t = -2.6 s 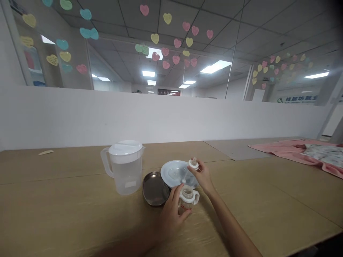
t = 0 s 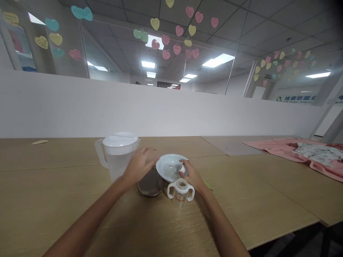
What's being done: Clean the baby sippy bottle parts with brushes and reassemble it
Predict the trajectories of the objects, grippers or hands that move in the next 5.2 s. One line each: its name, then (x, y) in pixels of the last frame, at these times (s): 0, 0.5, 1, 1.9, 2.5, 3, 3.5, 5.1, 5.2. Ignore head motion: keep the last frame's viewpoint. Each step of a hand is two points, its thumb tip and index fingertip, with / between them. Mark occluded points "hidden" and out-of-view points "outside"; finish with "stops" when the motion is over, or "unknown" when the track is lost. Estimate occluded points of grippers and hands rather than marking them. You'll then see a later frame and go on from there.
translucent lidded pitcher: (120, 154) (120, 154) (126, 154) (135, 154) (138, 151) (154, 161) (135, 155) (122, 157) (122, 157)
yellow sponge brush with green handle: (209, 188) hidden hidden hidden hidden hidden hidden (198, 165) (199, 163)
left hand: (157, 157)/(156, 151) (105, 136)/(96, 139) unknown
right hand: (181, 173)/(178, 161) (185, 175)/(181, 175) (196, 165)/(191, 163) (195, 165)/(191, 164) (195, 166)/(191, 165) (195, 166)/(191, 165) (195, 167)/(191, 166) (206, 173)/(204, 176) unknown

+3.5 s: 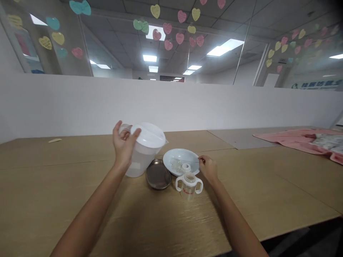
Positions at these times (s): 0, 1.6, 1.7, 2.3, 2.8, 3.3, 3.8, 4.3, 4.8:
translucent lidded pitcher: (143, 149) (130, 152) stops
yellow sponge brush with green handle: hidden (204, 158) (206, 157) (214, 146) (209, 144) (196, 150) (190, 154) (192, 153) (193, 153)
clear nipple with weighted straw: hidden hidden hidden hidden (188, 158) (195, 141) (182, 132) (159, 159) (156, 174)
left hand: (138, 130)/(121, 122) (180, 160)/(179, 165) (179, 162)/(178, 165) (187, 170)/(182, 170) (180, 157)/(182, 156) (181, 142)/(178, 140) (170, 136)/(168, 131) (161, 160)/(164, 147) (156, 162)/(159, 158)
right hand: (202, 160)/(198, 160) (213, 167)/(212, 169) unknown

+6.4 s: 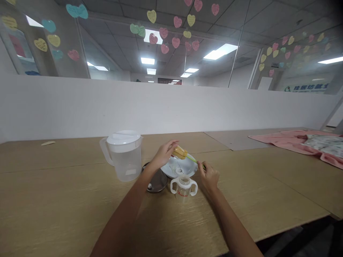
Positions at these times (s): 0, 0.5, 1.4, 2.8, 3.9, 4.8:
white screw collar ring: (179, 171) (179, 171) (179, 171) (179, 171) hidden (183, 153)
yellow sponge brush with green handle: (188, 156) (190, 152) (187, 154) (183, 162) (189, 163) (195, 161)
clear plastic bottle cap: (175, 150) (153, 160) (154, 165) stops
left hand: (178, 145)/(180, 142) (154, 166)/(158, 153) (172, 165)/(174, 166) (158, 181)/(155, 174) (180, 172)/(176, 173) (181, 150)/(181, 153)
right hand: (199, 163)/(201, 170) (202, 161)/(202, 169) (199, 160)/(200, 169) (198, 163)/(198, 171) (206, 162)/(206, 166) (209, 163)/(205, 167)

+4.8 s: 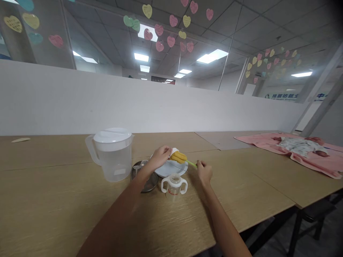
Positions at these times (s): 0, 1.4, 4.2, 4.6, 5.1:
white screw collar ring: (175, 153) (180, 158) (145, 177) stops
yellow sponge brush with green handle: (185, 161) (189, 163) (185, 155) (187, 156) (197, 148)
left hand: (172, 150)/(173, 153) (181, 164)/(181, 153) unknown

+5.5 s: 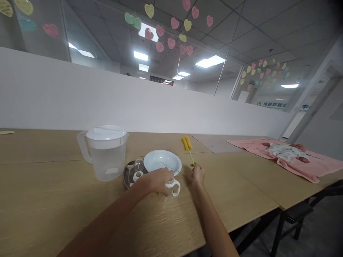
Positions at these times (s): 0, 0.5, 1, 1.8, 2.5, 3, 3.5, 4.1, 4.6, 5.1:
sippy bottle with white handles: (168, 187) (166, 170) (158, 152) (155, 160) (152, 155) (165, 155) (179, 191) (163, 191) stops
yellow sponge brush with green handle: (192, 150) (189, 150) (179, 153) (176, 162) (177, 159) (176, 162) (176, 164) (182, 176) (186, 182) (186, 182)
clear nipple with weighted straw: (130, 173) (130, 173) (130, 173) (130, 173) (130, 173) (130, 173) (130, 173) (130, 173) (131, 168) (132, 164)
left hand: (168, 198)/(172, 184) (169, 174)/(171, 158) (165, 159)/(163, 146) (159, 165)/(163, 156) (157, 160)/(162, 151) (172, 165)/(171, 143) (184, 205)/(194, 181) (173, 186)/(175, 168) unknown

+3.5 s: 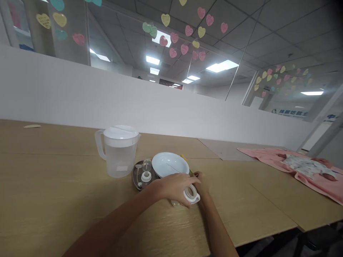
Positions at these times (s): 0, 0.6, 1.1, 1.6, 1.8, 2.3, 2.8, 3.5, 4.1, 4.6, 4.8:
sippy bottle with white handles: (186, 194) (171, 192) stops
yellow sponge brush with green handle: (187, 166) (193, 179) (201, 184) stops
thin wire straw brush: (173, 167) (172, 166) (172, 165) (172, 165) (183, 155) (196, 158) (191, 159) (196, 162) (195, 163) stops
clear nipple with weighted straw: (138, 173) (138, 173) (141, 168) (144, 163) (146, 161) (169, 151) (174, 155) (174, 158) stops
left hand: (192, 208)/(203, 186) (181, 188)/(184, 171) unknown
right hand: (193, 175)/(192, 176) (196, 178)/(196, 181) (176, 170)/(175, 171) (176, 168)/(173, 169) (183, 155)/(180, 153) (198, 154)/(196, 153) (195, 152)/(190, 156) (195, 162)/(188, 164) (193, 163)/(186, 163) (192, 165)/(185, 165) (190, 165)/(184, 165)

